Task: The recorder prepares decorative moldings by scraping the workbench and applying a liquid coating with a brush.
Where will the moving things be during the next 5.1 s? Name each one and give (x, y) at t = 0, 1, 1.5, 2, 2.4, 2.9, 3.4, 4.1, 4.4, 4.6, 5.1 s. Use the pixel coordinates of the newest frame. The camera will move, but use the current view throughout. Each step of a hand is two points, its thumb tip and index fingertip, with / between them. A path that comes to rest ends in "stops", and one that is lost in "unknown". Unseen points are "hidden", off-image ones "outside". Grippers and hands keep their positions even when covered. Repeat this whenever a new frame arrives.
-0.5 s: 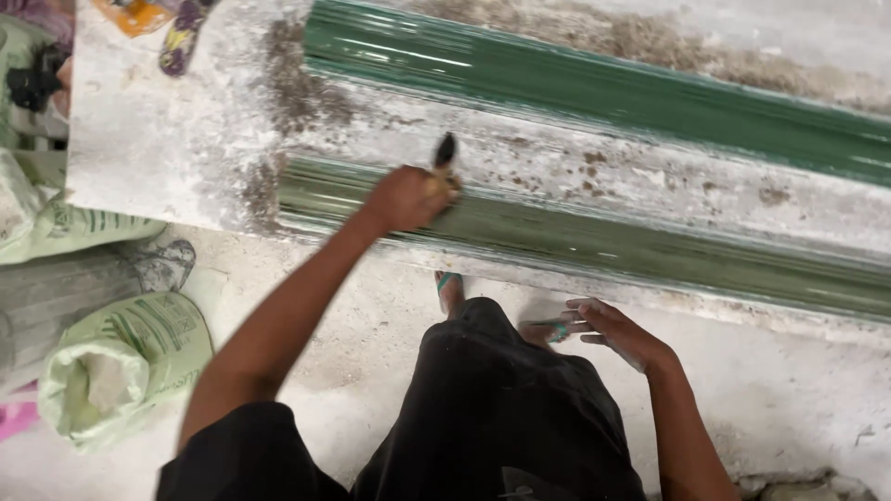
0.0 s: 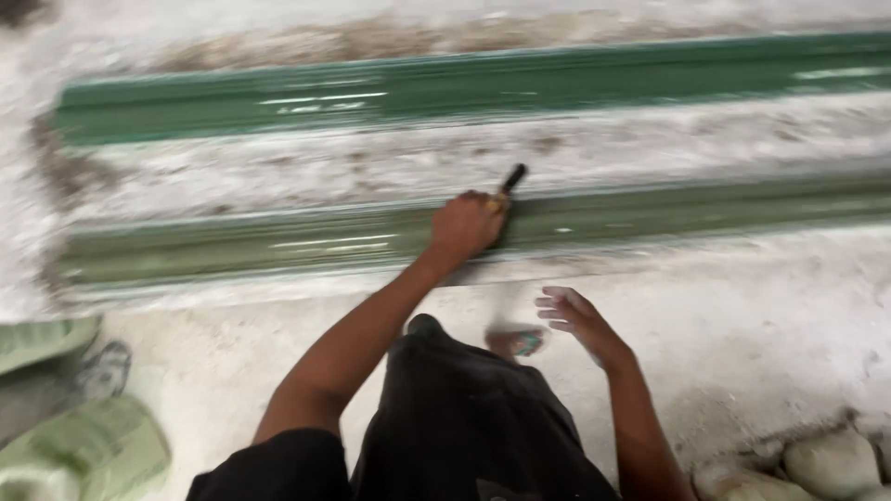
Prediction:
black-handled paintbrush: (501, 196) outside outside outside outside outside (841, 255) (503, 245) (366, 250) (278, 242) (158, 193)
left hand: (498, 210)/(481, 216) outside/(871, 235) outside outside outside outside (869, 260)/(835, 260) (518, 246)/(496, 250) (382, 247)/(368, 257) (295, 236)/(286, 251) (177, 188)/(171, 207)
right hand: (553, 295)/(543, 289) (884, 341)/(859, 337) outside outside outside outside outside (564, 309)/(555, 313) (431, 270)/(424, 270) (378, 236)/(370, 227) (333, 182)/(348, 172)

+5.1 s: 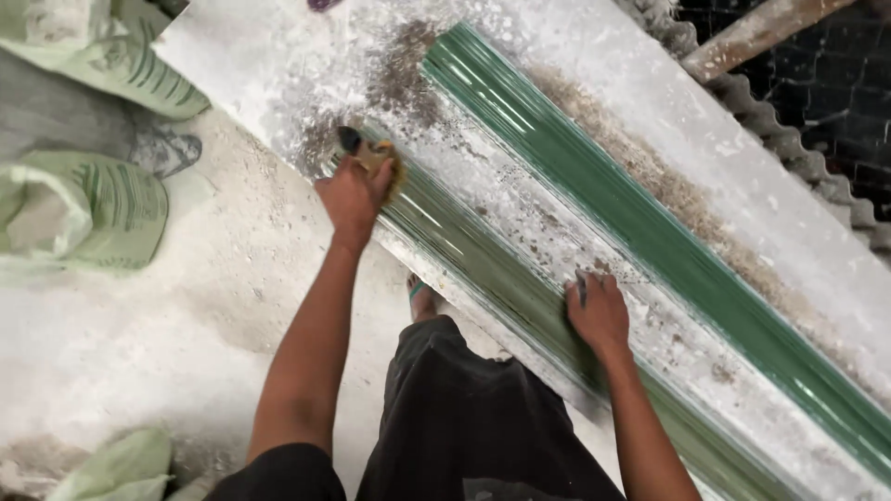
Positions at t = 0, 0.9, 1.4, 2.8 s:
black-handled paintbrush: (369, 154) (501, 297) (684, 427) outside
left hand: (396, 166)/(368, 175) (518, 295)/(512, 275) (686, 442)/(686, 412) outside
right hand: (569, 289)/(580, 281) (656, 451)/(662, 437) outside outside

